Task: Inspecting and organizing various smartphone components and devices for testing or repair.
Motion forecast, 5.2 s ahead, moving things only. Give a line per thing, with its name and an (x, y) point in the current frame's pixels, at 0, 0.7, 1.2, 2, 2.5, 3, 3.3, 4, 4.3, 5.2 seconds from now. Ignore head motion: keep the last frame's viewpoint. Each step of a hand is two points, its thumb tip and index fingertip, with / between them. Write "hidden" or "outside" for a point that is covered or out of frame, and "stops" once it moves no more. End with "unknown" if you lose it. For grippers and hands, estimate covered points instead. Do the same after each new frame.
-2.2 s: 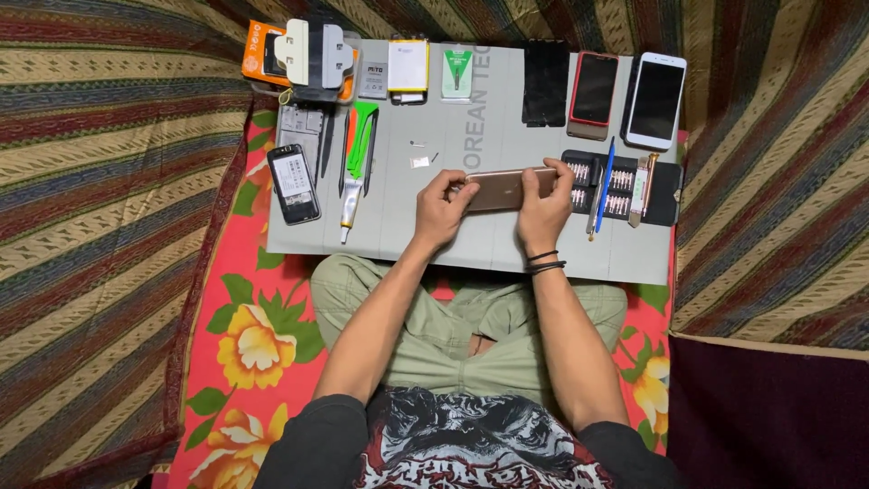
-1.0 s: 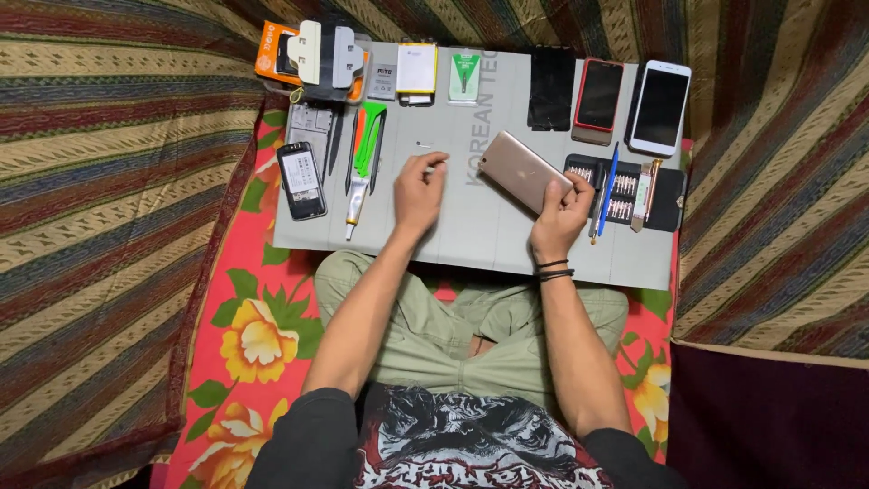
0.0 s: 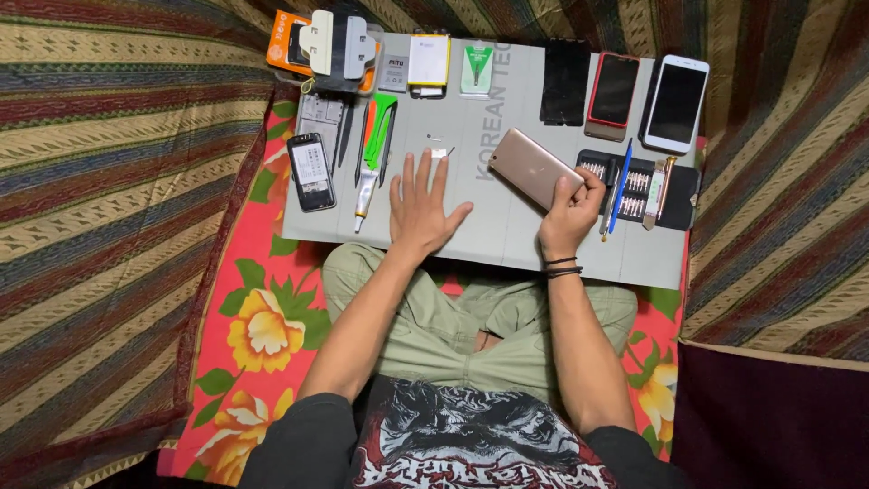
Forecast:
left hand: (473, 206)/(444, 162) (398, 171)/(393, 155) (388, 144)/(379, 139) (419, 115)/(404, 94) (433, 93)/(420, 56) (435, 94)/(420, 56) (433, 95)/(419, 56) (435, 94)/(422, 54) (445, 88)/(411, 51) (448, 82)/(409, 43)

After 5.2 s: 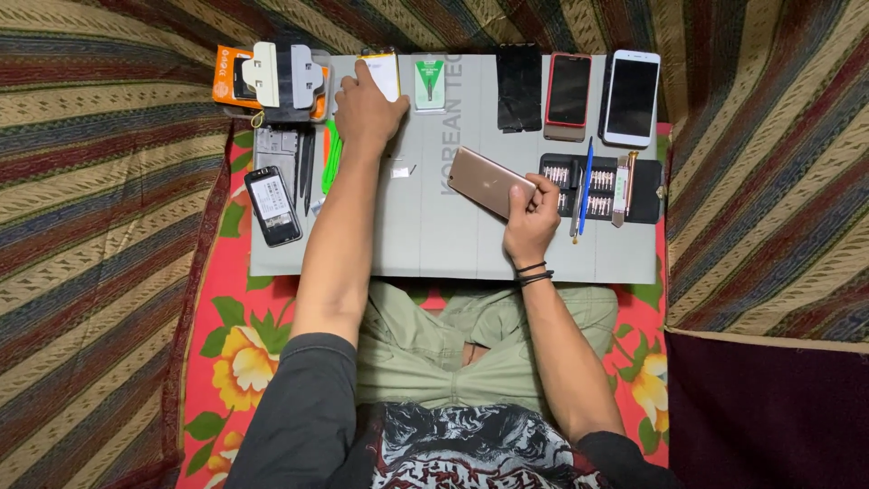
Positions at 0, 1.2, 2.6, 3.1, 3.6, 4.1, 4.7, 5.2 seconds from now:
left hand: (402, 99)/(358, 65) (398, 116)/(368, 70) (407, 90)/(365, 56) (431, 99)/(426, 100) (435, 117)/(425, 115) (453, 124)/(451, 108) (444, 112)/(443, 81) (443, 101)/(441, 85)

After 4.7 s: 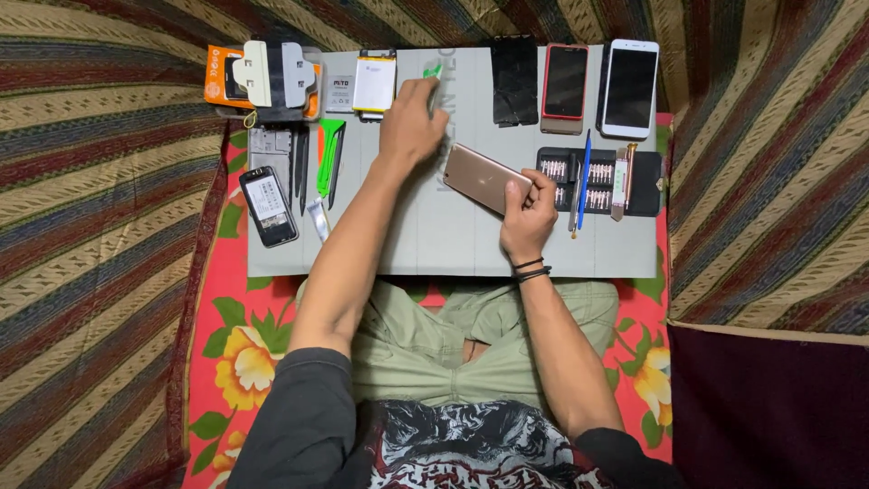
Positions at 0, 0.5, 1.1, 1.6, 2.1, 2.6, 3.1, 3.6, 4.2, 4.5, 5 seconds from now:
rose gold smartphone: (487, 179) (487, 177) (468, 190) (455, 194) stops
thin metal tool: (574, 205) (574, 205) (574, 205) (579, 200) (582, 195) (577, 188) (575, 184) (577, 182) hidden hidden hidden
left hand: (435, 111)/(432, 80) (434, 99)/(431, 83) (446, 179)/(443, 164) (435, 188)/(431, 174) stops
right hand: (513, 187)/(525, 172) (511, 183)/(522, 169) (503, 177)/(512, 161) (568, 214)/(582, 205) (594, 211)/(602, 205) (577, 212)/(586, 211) (561, 207)/(563, 202) (566, 201)/(569, 200) (583, 189)/(580, 182) (576, 192)/(574, 184) (569, 191)/(571, 183)

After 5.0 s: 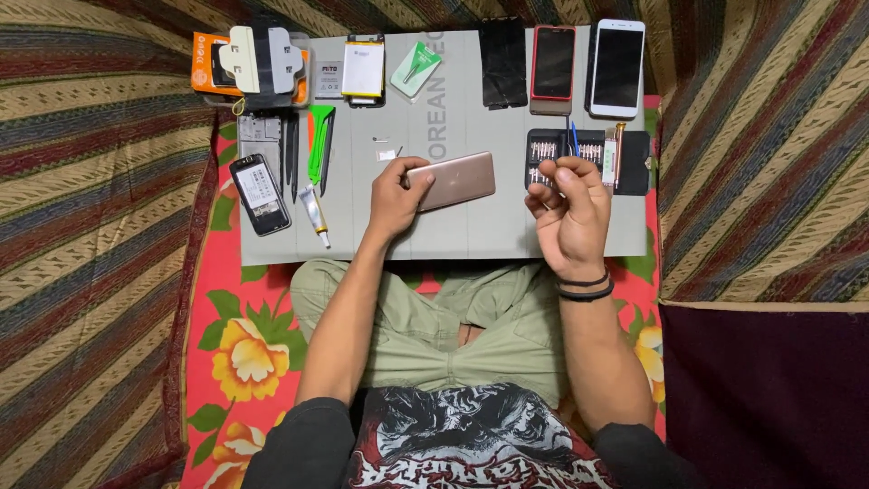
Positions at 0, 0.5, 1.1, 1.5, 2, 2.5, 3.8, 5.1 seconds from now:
left hand: (432, 179)/(427, 166) (433, 180)/(426, 167) (436, 183)/(429, 169) (440, 175)/(431, 156) (440, 200)/(439, 152) (449, 190)/(448, 158) (231, 101)/(232, 105) (333, 155)/(321, 143)
right hand: (565, 173)/(566, 165) (552, 175)/(561, 163) (545, 186)/(553, 181) (516, 199)/(519, 194) (514, 198)/(516, 194) (508, 196)/(508, 193) (451, 214)/(450, 207) (452, 211)/(447, 209)

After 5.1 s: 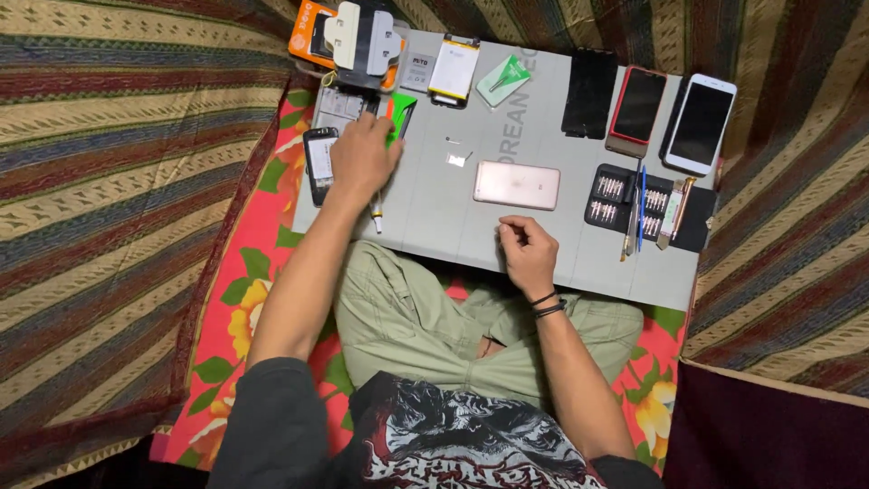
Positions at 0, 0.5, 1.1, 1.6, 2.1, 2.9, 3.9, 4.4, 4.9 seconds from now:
silver glue tube: (376, 209) (376, 209) (376, 209) (376, 209) hidden hidden hidden (397, 193) (400, 157)
left hand: (397, 144)/(388, 130) (387, 144)/(380, 137) (390, 146)/(379, 138) (401, 135)/(391, 126) (414, 112)/(406, 87) (424, 123)/(416, 99) (381, 199)/(372, 186) (402, 199)/(397, 190) (454, 181)/(450, 164)

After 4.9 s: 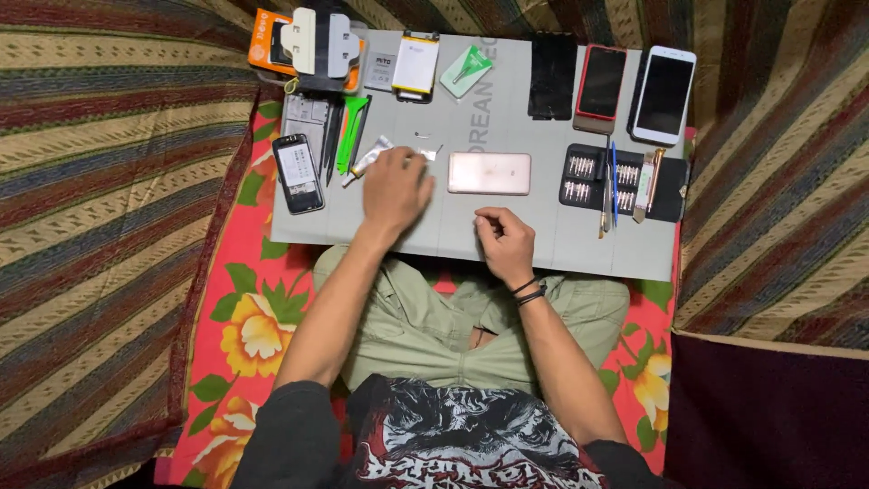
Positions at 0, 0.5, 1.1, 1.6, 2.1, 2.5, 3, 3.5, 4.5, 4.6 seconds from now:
left hand: (429, 179)/(422, 162) (482, 196)/(479, 160) (480, 198)/(478, 162) stops
right hand: (482, 217)/(479, 215) (483, 219)/(479, 216) (617, 208)/(634, 193) (629, 207)/(647, 196) (535, 92)/(567, 65) (528, 100)/(572, 63) (531, 104)/(567, 49) (522, 109)/(567, 42) (541, 92)/(575, 45) (556, 76)/(583, 51)

